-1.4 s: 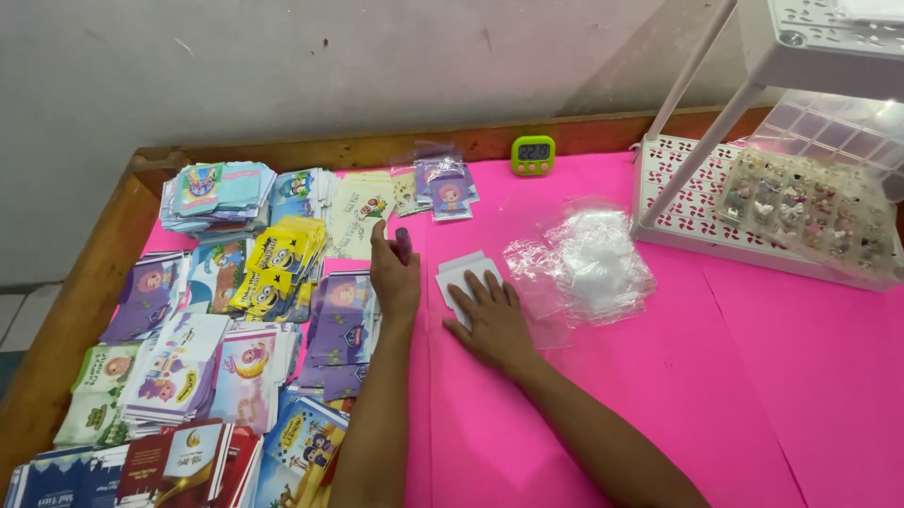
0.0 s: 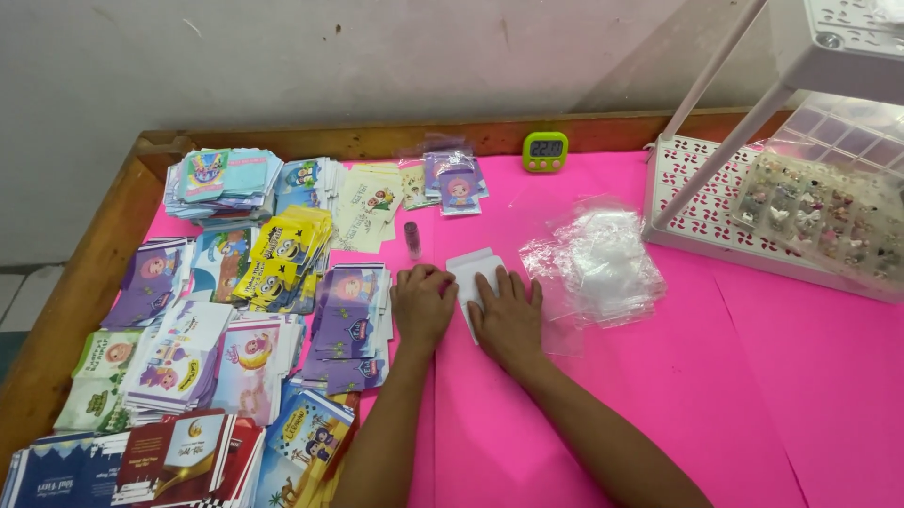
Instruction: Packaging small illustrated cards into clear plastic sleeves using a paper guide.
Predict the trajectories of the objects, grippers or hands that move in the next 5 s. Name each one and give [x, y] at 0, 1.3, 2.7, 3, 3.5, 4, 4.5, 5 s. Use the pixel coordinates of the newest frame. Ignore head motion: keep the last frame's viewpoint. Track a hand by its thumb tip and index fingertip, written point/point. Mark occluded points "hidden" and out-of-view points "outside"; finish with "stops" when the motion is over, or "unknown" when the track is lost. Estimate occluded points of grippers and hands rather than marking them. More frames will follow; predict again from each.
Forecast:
purple illustrated card envelope with white back: [476, 279] [478, 278] [483, 282] [484, 281] [477, 293] [479, 299] [484, 303] [482, 293]
left hand: [453, 286]/[451, 281] [449, 275]/[446, 276] [443, 278]/[458, 272] [459, 276]/[468, 274] [462, 275]/[472, 272] [457, 282]/[471, 273] [460, 296]/[470, 277] [454, 305]/[471, 277]
right hand: [469, 301]/[478, 276] [473, 307]/[457, 302] [469, 308]/[462, 306] [472, 308]/[463, 309] [481, 301]/[473, 279] [481, 307]/[480, 278] [489, 344]/[478, 281] [481, 323]/[478, 282]

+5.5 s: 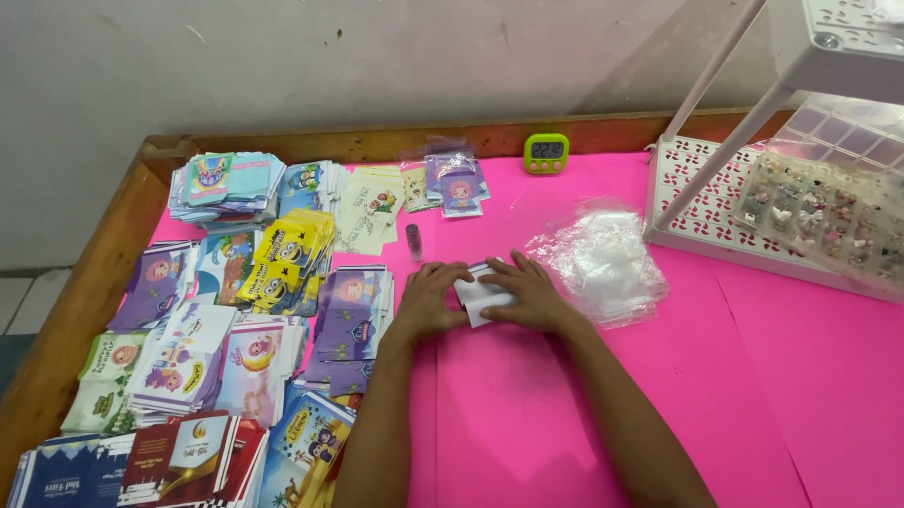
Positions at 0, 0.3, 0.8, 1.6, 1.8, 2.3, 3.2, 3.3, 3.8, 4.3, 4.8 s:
left hand: [469, 317]/[473, 281] [469, 311]/[466, 306] [466, 306]/[468, 266] [475, 298]/[467, 261] [466, 291]/[464, 260] [464, 291]/[462, 254] [478, 301]/[469, 254] [465, 279]/[462, 247] [472, 291]/[465, 248] [463, 286]/[478, 278] [461, 287]/[477, 281]
right hand: [483, 319]/[479, 283] [481, 309]/[479, 282] [487, 300]/[494, 248] [499, 292]/[492, 254] [500, 293]/[491, 253] [502, 294]/[499, 241] [501, 291]/[495, 283] [505, 286]/[500, 284] [514, 276]/[509, 256] [538, 275]/[535, 272] [530, 271]/[529, 263]

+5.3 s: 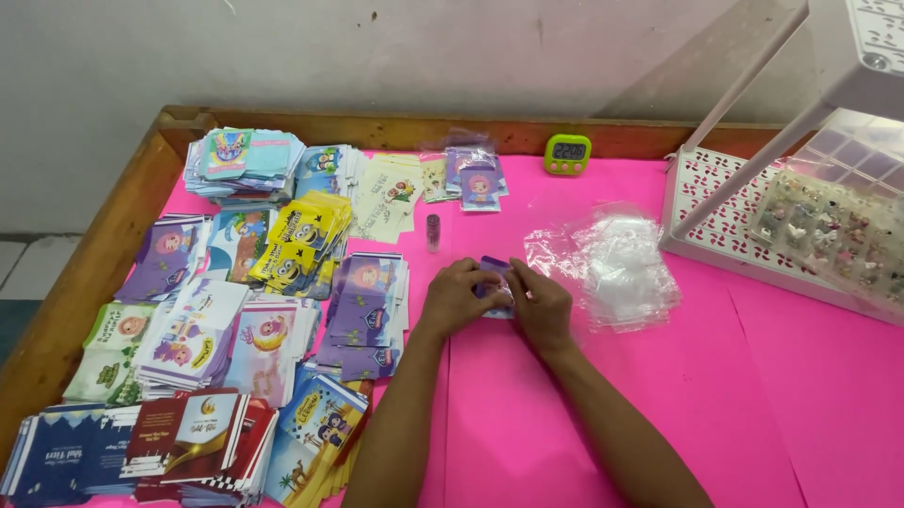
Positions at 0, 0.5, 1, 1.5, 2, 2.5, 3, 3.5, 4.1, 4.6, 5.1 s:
purple illustrated card envelope with white back: [496, 286] [495, 287] [486, 270] [486, 246] [483, 254] [487, 256] [490, 260] [489, 260] [494, 269] stops
clear plastic sleeve: [534, 282] [532, 290] [517, 304] [516, 310] stops
left hand: [505, 298]/[497, 284] [491, 291]/[493, 282] [490, 270]/[482, 261] [485, 269]/[478, 240] [487, 278]/[476, 245] [481, 276]/[479, 249] [479, 277]/[483, 253] [478, 277]/[482, 252] [482, 281]/[490, 258] [477, 271]/[475, 238] [476, 272]/[481, 246]
right hand: [507, 275]/[512, 263] [509, 277]/[518, 258] [515, 272]/[515, 265] [501, 278]/[508, 280] [504, 279]/[510, 281] [510, 277]/[517, 271] [514, 276]/[517, 271] [518, 277]/[520, 272] [512, 277]/[515, 272] [516, 298]/[516, 262] [516, 302]/[513, 265]

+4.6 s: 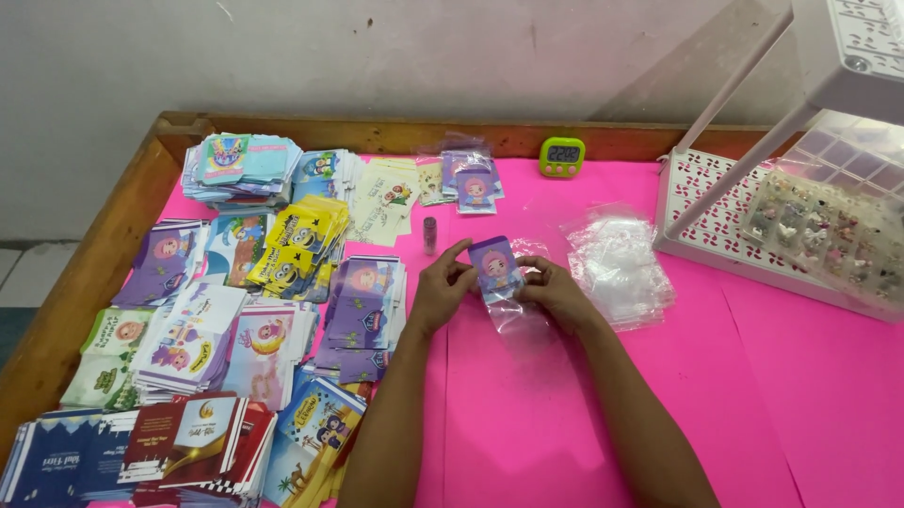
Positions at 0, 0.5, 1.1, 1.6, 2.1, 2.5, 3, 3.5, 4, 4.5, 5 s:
purple illustrated card envelope with white back: [496, 270] [496, 275] [499, 286] [502, 292] [503, 294] [508, 301] [510, 304] [511, 307] [512, 310] [514, 319] [511, 310]
left hand: [474, 273]/[472, 241] [473, 274]/[477, 248] [472, 276]/[480, 259] [473, 279]/[484, 267] [473, 280]/[486, 267] [474, 281]/[488, 271] [481, 279]/[491, 272] [491, 289]/[489, 272] [492, 292]/[491, 283] stops
right hand: [512, 300]/[512, 264] [512, 304]/[509, 267] [511, 304]/[510, 266] [510, 305]/[509, 263] [510, 306]/[507, 260] [509, 305]/[506, 258] [511, 303]/[506, 260] [508, 304]/[507, 272] [510, 299]/[506, 276] [512, 300]/[510, 282] [511, 305]/[509, 268]

